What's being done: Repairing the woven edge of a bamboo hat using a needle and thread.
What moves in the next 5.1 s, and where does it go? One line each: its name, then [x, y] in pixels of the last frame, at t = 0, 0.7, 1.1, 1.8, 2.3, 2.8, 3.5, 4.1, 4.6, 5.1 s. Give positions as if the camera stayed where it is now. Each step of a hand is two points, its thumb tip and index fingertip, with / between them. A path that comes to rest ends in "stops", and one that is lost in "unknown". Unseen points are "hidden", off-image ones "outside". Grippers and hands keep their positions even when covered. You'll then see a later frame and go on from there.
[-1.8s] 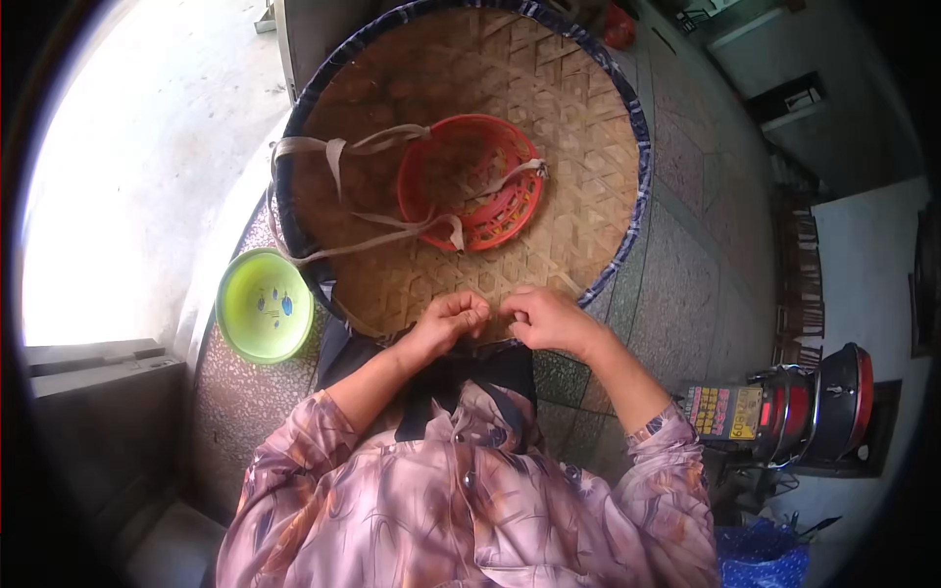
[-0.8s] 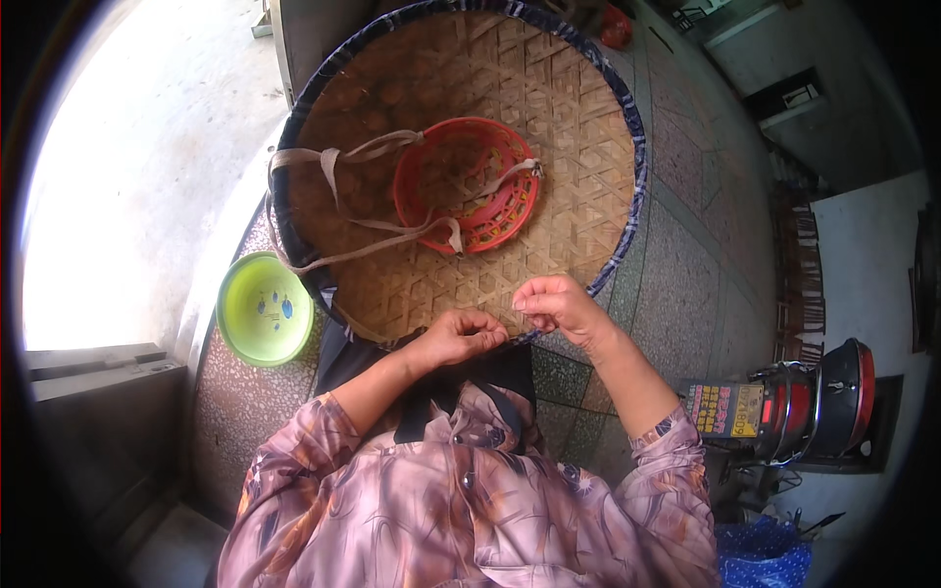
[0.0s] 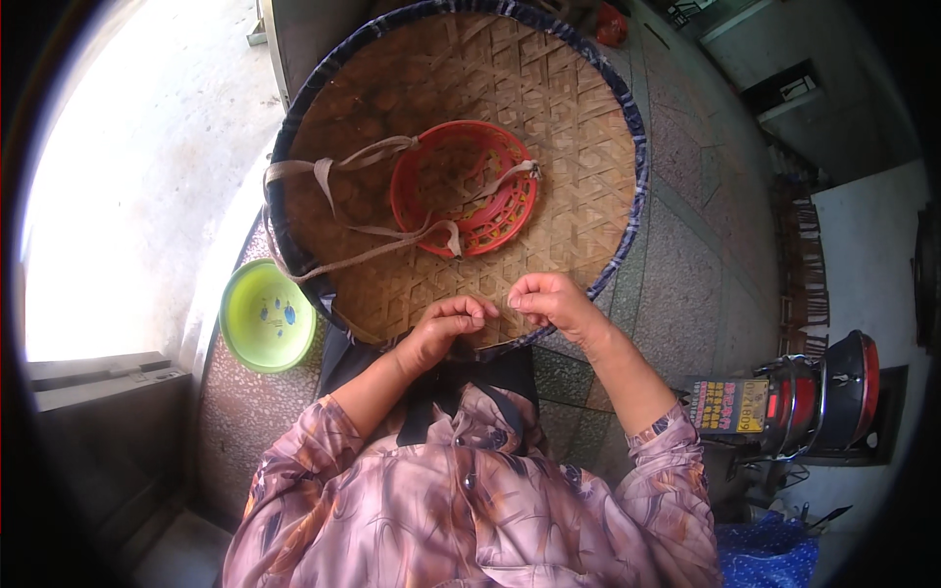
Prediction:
sewing needle with thread: [501, 306] [500, 295] [704, 240] hidden hidden hidden [542, 344] [525, 350] [540, 395] [515, 425]
left hand: [478, 323]/[481, 321] [460, 308]/[473, 313] [439, 291]/[453, 300] [451, 288]/[471, 272] [470, 309]/[486, 300] [468, 309]/[482, 301] [469, 307]/[482, 299] [474, 311]/[485, 301] [484, 323]/[492, 310] [490, 329]/[494, 318]
right hand: [515, 301]/[512, 303] [521, 297]/[514, 295] [729, 265]/[721, 249] [903, 353]/[908, 332] [897, 369]/[904, 359] [566, 362]/[569, 345] [542, 350]/[542, 346] [528, 368]/[523, 369] [557, 405]/[548, 408] [539, 443]/[535, 442]

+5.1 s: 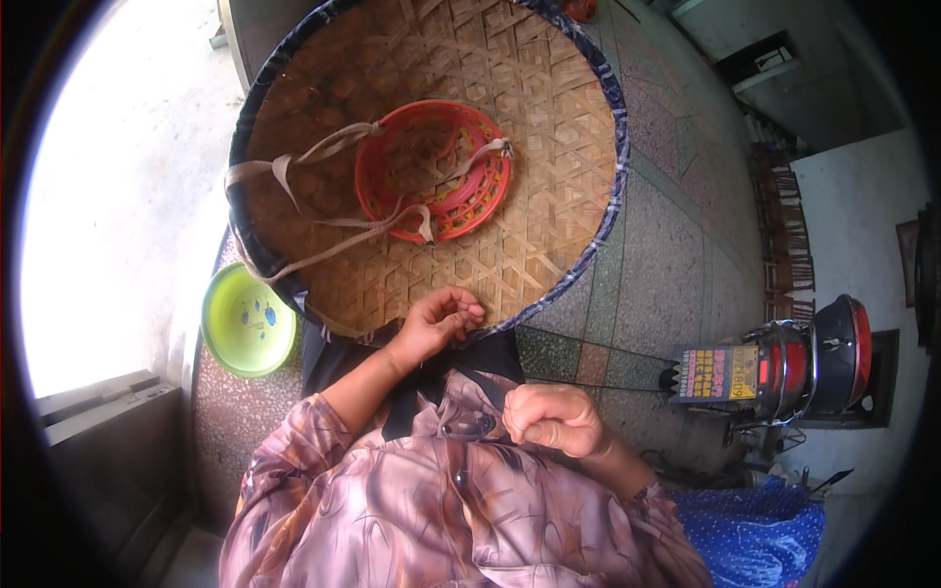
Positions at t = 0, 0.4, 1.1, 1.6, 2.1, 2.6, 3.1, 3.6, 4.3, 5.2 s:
sewing needle with thread: [504, 419] [623, 366] [541, 345] [495, 341] [515, 335] [506, 346] [530, 315] [543, 328] [500, 325] hidden
left hand: [469, 317]/[473, 305] [471, 349]/[468, 323] [457, 336]/[457, 329] [459, 339]/[459, 330] [458, 337]/[460, 330] [475, 349]/[488, 339] [489, 349]/[490, 340] [482, 346]/[484, 338] [494, 356]/[503, 336] [500, 302]/[499, 317]
right hand: [530, 436]/[527, 435] [642, 372]/[630, 373] [546, 351]/[546, 349] [494, 342]/[494, 351] [503, 351]/[504, 348] [506, 366]/[500, 365] [535, 314]/[534, 314] [557, 337]/[551, 338] [516, 332]/[507, 324] [532, 307]/[542, 319]

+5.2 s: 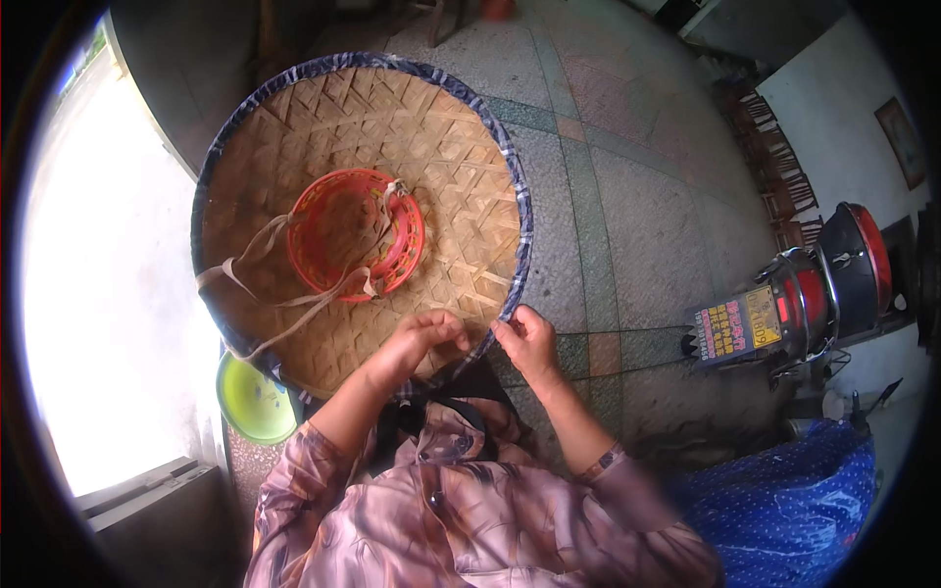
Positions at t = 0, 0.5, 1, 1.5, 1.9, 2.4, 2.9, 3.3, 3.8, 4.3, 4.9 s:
left hand: [455, 326]/[461, 340] [450, 311]/[462, 327] [462, 334]/[470, 342] [458, 321]/[463, 323] [439, 323]/[444, 320] [422, 360]/[430, 348] [427, 431]/[436, 407] [415, 412]/[424, 386] [401, 414]/[406, 396] [420, 394]/[419, 374] [415, 396]/[413, 374]
right hand: [497, 321]/[511, 330] [484, 327]/[491, 336] [476, 329]/[483, 338] [472, 334]/[481, 338] [469, 337]/[475, 340] [472, 338]/[483, 352] [474, 335]/[483, 352] [477, 334]/[486, 351] [474, 334]/[481, 346] [472, 336]/[481, 352] [466, 339]/[475, 357]

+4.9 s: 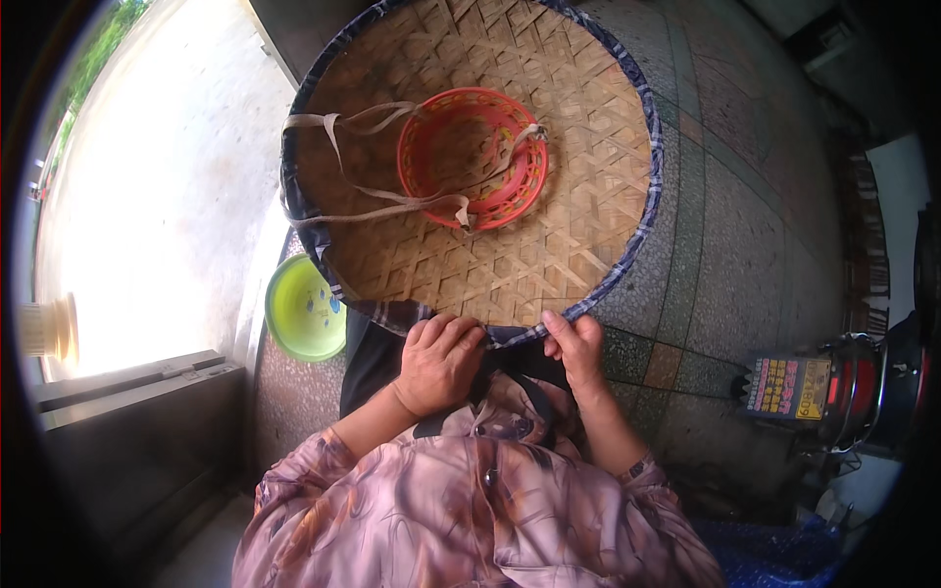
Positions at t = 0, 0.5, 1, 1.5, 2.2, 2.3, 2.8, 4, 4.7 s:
sewing needle with thread: hidden [471, 362] [485, 344] [480, 339] [521, 318] [520, 320] [493, 333] hidden [512, 326]
left hand: [477, 355]/[484, 332] [464, 352]/[464, 327] [466, 351]/[466, 322] [464, 348]/[467, 332] [477, 343]/[475, 333] [478, 342]/[475, 334] [478, 343]/[476, 334] [488, 343]/[485, 334] [498, 341]/[495, 333]
right hand: [548, 312]/[549, 333] [497, 374]/[484, 360] [500, 350]/[487, 325] [495, 344]/[492, 332] [533, 320]/[524, 301] [529, 327]/[521, 309] [506, 341]/[499, 322] [518, 337]/[511, 324] [527, 326]/[524, 318]

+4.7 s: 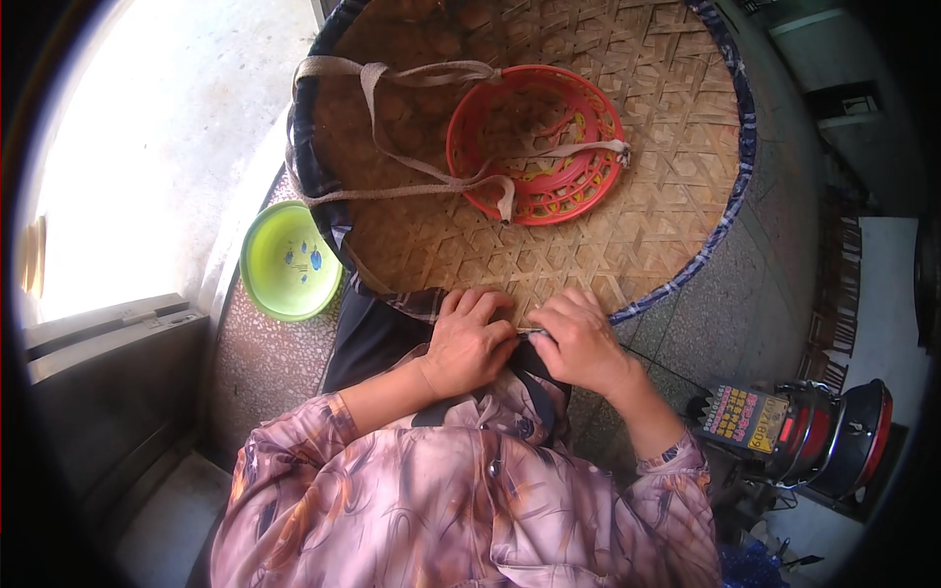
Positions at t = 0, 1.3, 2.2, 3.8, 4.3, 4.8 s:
sewing needle with thread: [529, 331] [527, 361] [529, 375] [530, 351] [529, 343] [529, 340]
right hand: [545, 333]/[544, 325] [537, 365]/[533, 365] [542, 374]/[543, 371] [536, 354]/[537, 349] stops

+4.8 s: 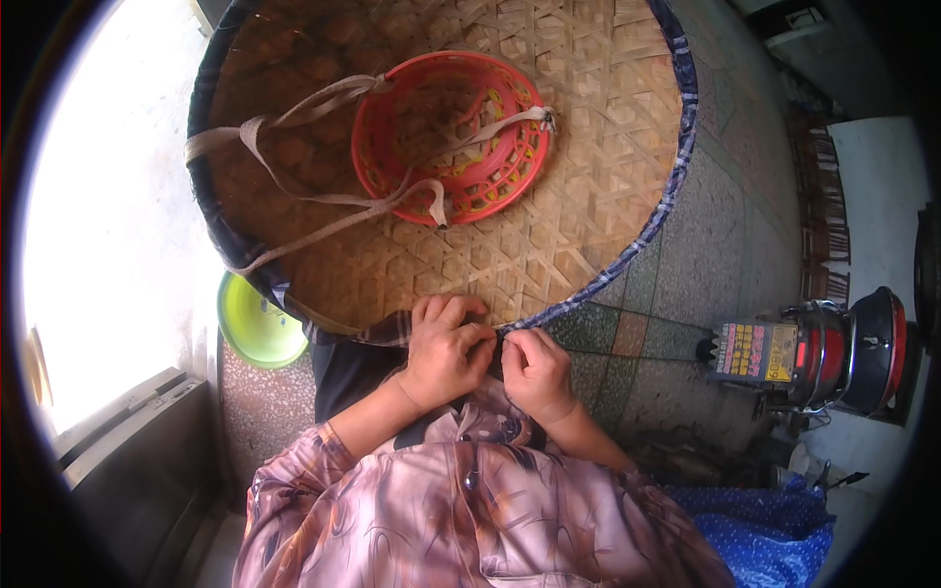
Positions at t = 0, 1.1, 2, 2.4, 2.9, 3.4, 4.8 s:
woven bamboo hat with blue cloth rim: [445, 140] [448, 138] [455, 130] [460, 123] [457, 138] [467, 131] [444, 136]
right hand: [512, 343]/[512, 340] [502, 339]/[505, 337] [496, 311]/[501, 309] [502, 326]/[503, 321] [537, 308]/[542, 308] [512, 320]/[519, 310] [518, 334]/[535, 338]

